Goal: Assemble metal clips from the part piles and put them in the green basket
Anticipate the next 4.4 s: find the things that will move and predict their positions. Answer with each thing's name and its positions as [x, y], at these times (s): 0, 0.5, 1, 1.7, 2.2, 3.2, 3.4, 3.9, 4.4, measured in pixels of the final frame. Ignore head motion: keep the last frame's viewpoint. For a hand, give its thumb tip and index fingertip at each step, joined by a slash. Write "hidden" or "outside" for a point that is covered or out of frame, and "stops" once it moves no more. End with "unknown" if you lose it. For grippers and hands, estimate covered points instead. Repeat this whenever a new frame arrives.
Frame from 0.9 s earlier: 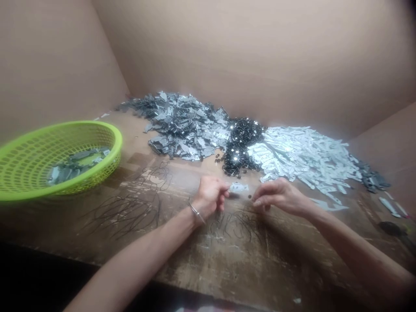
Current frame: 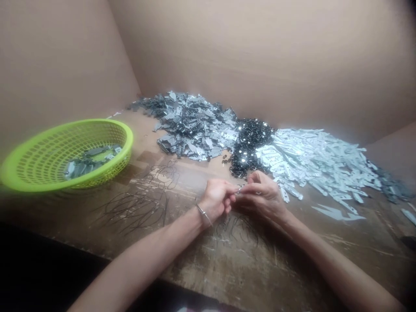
short gray metal plate: [239, 189] [238, 190] [241, 185] [235, 177] [239, 181] [241, 188] stops
small black rivet: hidden hidden hidden [247, 185] [255, 192] [244, 189] [244, 189] [244, 189] hidden
left hand: [239, 189]/[236, 191] [239, 189]/[236, 191] [232, 183]/[230, 185] [229, 176]/[225, 179] [231, 180]/[227, 183] [236, 185]/[231, 188] stops
right hand: [241, 194]/[239, 191] [240, 195]/[238, 192] [256, 181]/[254, 182] [247, 189]/[248, 189] [258, 195]/[257, 194] [248, 193]/[250, 193] [247, 193]/[250, 193] [251, 195]/[254, 193] [291, 197]/[292, 198]

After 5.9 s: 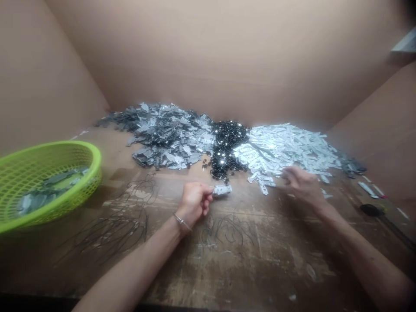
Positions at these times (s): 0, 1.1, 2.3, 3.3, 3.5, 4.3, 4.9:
long silver metal strip: hidden [225, 186] [222, 187] [221, 189] [220, 188] [216, 188] [215, 188]
right hand: [283, 175]/[280, 175] [233, 183]/[233, 183] [229, 183]/[234, 184] [227, 186]/[232, 184] [224, 184]/[233, 183] [229, 186]/[223, 183] [227, 191]/[221, 181]

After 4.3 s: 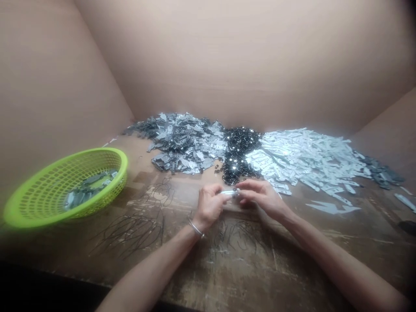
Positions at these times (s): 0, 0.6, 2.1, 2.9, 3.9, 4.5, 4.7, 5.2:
right hand: [241, 192]/[236, 189] [240, 197]/[233, 186] [238, 194]/[236, 200] [242, 196]/[239, 200] [242, 194]/[236, 188] [236, 202]/[232, 189] [238, 198]/[235, 188] [238, 197]/[239, 205]

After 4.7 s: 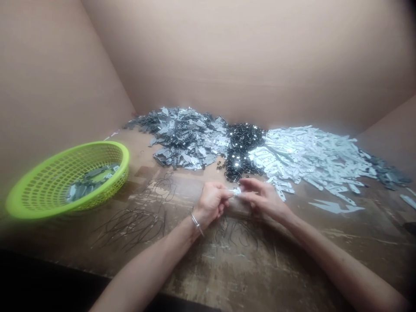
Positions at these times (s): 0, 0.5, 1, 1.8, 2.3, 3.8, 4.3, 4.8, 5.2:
short gray metal plate: [235, 192] [233, 195] [240, 199] [234, 186] [203, 187] hidden hidden hidden hidden
long silver metal strip: [234, 192] [233, 194] [239, 197] [232, 185] [201, 185] hidden hidden hidden hidden
left hand: [233, 193]/[228, 195] [239, 194]/[234, 201] [241, 198]/[237, 201] [224, 172]/[225, 187] [192, 180]/[188, 185] [202, 146]/[198, 149] [165, 118]/[159, 122] [185, 128]/[177, 132] [190, 138]/[184, 142]
right hand: [241, 195]/[237, 184] [241, 194]/[241, 201] [246, 200]/[251, 204] [242, 186]/[246, 192] [235, 195]/[230, 195] [232, 204]/[229, 206] unknown

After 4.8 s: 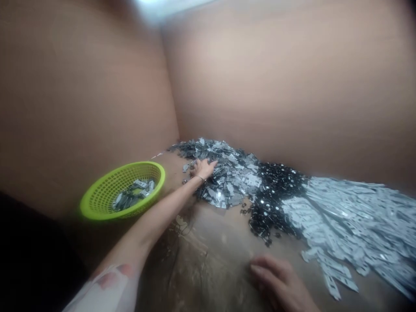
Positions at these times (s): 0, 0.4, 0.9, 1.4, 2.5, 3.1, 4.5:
short gray metal plate: hidden hidden hidden hidden [278, 247] [272, 245] [267, 247]
left hand: [217, 161]/[209, 162] [220, 173]/[214, 174] [196, 193]/[188, 196] [234, 193]/[228, 187] [269, 248]/[276, 244] [270, 242]/[264, 243] [262, 242]/[258, 246]
right hand: [254, 266]/[251, 274] [258, 270]/[253, 275] [258, 275]/[253, 274] [260, 275]/[252, 274] [287, 243]/[285, 244] [284, 245]/[279, 245] [288, 261]/[289, 263]

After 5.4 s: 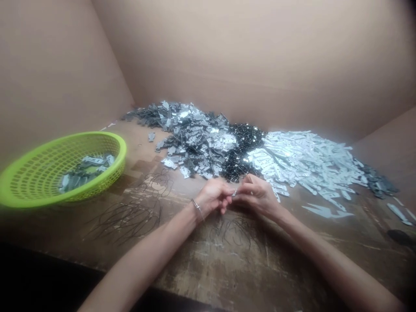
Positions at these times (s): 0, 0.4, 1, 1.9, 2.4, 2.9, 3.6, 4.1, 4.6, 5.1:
short gray metal plate: [236, 192] [235, 192] [238, 189] [231, 182] [235, 188] stops
small black rivet: hidden hidden hidden [245, 179] [252, 189] [253, 191] [242, 192] [242, 193] hidden hidden
left hand: [235, 192]/[234, 194] [235, 192]/[234, 194] [232, 188]/[230, 189] [227, 181]/[226, 183] [231, 187]/[228, 188] [232, 189]/[230, 189] [233, 190]/[233, 192] [234, 190]/[233, 191] [233, 189]/[230, 190] [230, 189]/[229, 190]
right hand: [235, 197]/[235, 194] [237, 197]/[235, 194] [251, 183]/[249, 184] [249, 181]/[247, 182] [256, 188]/[251, 189] [257, 190]/[257, 196] [246, 194]/[245, 192] [245, 196]/[244, 195] [284, 181]/[283, 182] [281, 175]/[284, 175]

